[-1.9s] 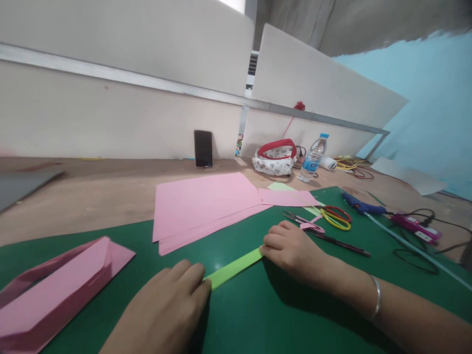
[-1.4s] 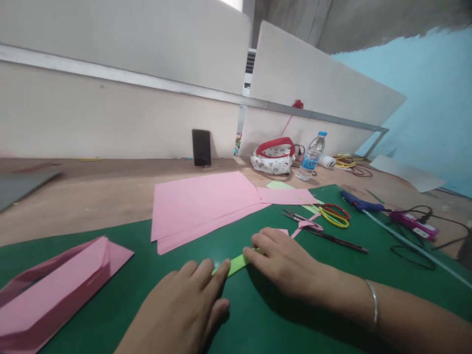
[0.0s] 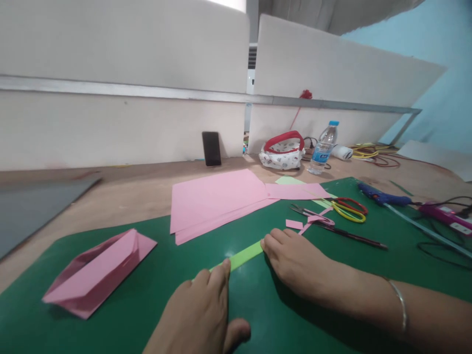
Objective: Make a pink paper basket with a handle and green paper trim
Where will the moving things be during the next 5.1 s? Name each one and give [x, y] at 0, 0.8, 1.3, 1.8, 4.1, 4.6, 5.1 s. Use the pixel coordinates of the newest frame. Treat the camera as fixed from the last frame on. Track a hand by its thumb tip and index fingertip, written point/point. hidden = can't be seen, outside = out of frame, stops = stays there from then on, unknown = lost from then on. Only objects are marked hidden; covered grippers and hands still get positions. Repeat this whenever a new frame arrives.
green paper strip: [242, 257] [242, 258] [240, 260] [211, 204] hidden hidden hidden
metal thread snips: [311, 215] [311, 215] [311, 215] [302, 209] [242, 246] [243, 246] [242, 250]
left hand: [237, 319]/[230, 269] [217, 265]/[216, 273] unknown
right hand: [271, 257]/[269, 258] [269, 251]/[268, 256] [268, 252]/[268, 255] [306, 214]/[307, 212] [243, 257]/[235, 269] [243, 258]/[236, 268] [241, 261]/[232, 272]

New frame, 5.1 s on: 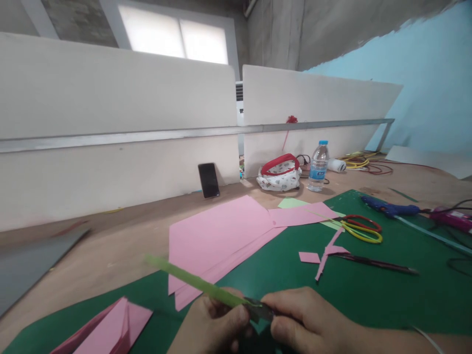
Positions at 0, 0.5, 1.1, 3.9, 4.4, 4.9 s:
green paper strip: hidden [199, 285] [199, 289] hidden hidden [220, 282]
right hand: [264, 331]/[254, 346] [268, 332]/[260, 353] [274, 342]/[272, 347] [269, 327]/[263, 348] [269, 330]/[263, 347] [270, 326]/[265, 346]

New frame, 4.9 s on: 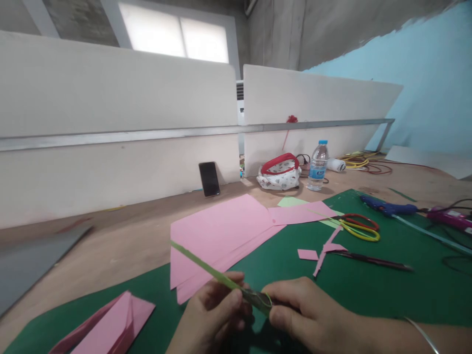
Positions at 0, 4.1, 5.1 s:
green paper strip: [220, 276] hidden [223, 291]

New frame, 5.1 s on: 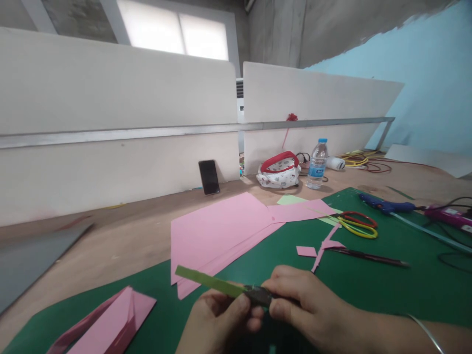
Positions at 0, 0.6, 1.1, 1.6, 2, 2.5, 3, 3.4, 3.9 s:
green paper strip: [223, 286] [230, 283] [228, 286] [230, 289] [231, 285] [233, 285] [232, 286] stops
left hand: [257, 295]/[257, 300] [259, 297]/[249, 289] [260, 298]/[250, 297] [263, 300]/[256, 304] [258, 295]/[250, 290] [258, 294]/[249, 292] [261, 295]/[252, 294] [262, 294]/[257, 296] [263, 298]/[256, 302]
right hand: [267, 306]/[265, 323] [266, 309]/[259, 325] [266, 308]/[265, 326] [268, 315]/[255, 332] [267, 309]/[262, 326] [266, 311]/[262, 328] [265, 317]/[265, 330] [266, 314]/[258, 328] [267, 313]/[257, 333]

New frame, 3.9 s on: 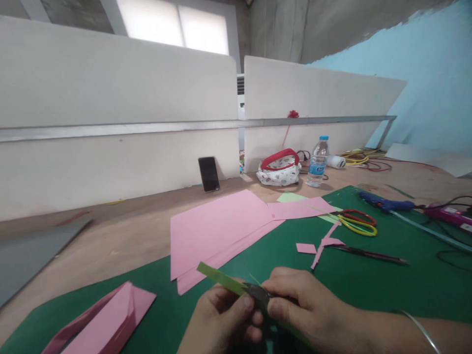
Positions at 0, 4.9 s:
green paper strip: [235, 285] [230, 304]
metal thread snips: [260, 294] [295, 235]
blue hot glue gun: [383, 204] [328, 174]
left hand: [263, 294]/[256, 298] [240, 269]/[239, 296]
right hand: [267, 309]/[257, 328] [309, 196]/[306, 200]

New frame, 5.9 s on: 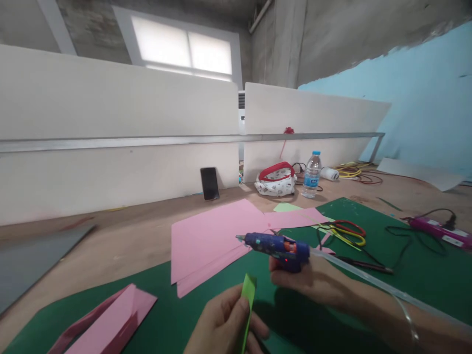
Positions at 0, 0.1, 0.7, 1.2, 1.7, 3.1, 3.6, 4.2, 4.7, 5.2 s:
green paper strip: [238, 313] [236, 314] [233, 301] [233, 300] [234, 302] [231, 305] [209, 304] [157, 301] [250, 288] [232, 289]
blue hot glue gun: [280, 249] [283, 256] [279, 269] [278, 269] [279, 272] [288, 262] [397, 205] [413, 230] stops
folded pink paper basket: [107, 322] [107, 322] [107, 322] [107, 322] [107, 322] [107, 322] [107, 322] [107, 322] [110, 333] [159, 341]
right hand: [269, 287]/[274, 282] [273, 290]/[283, 282] [275, 293]/[289, 287] [279, 289]/[290, 284] [285, 288]/[290, 286] [286, 273]/[296, 272] [382, 198]/[378, 193] [202, 237]/[196, 246] [218, 267]/[220, 278] [232, 312]/[234, 311]

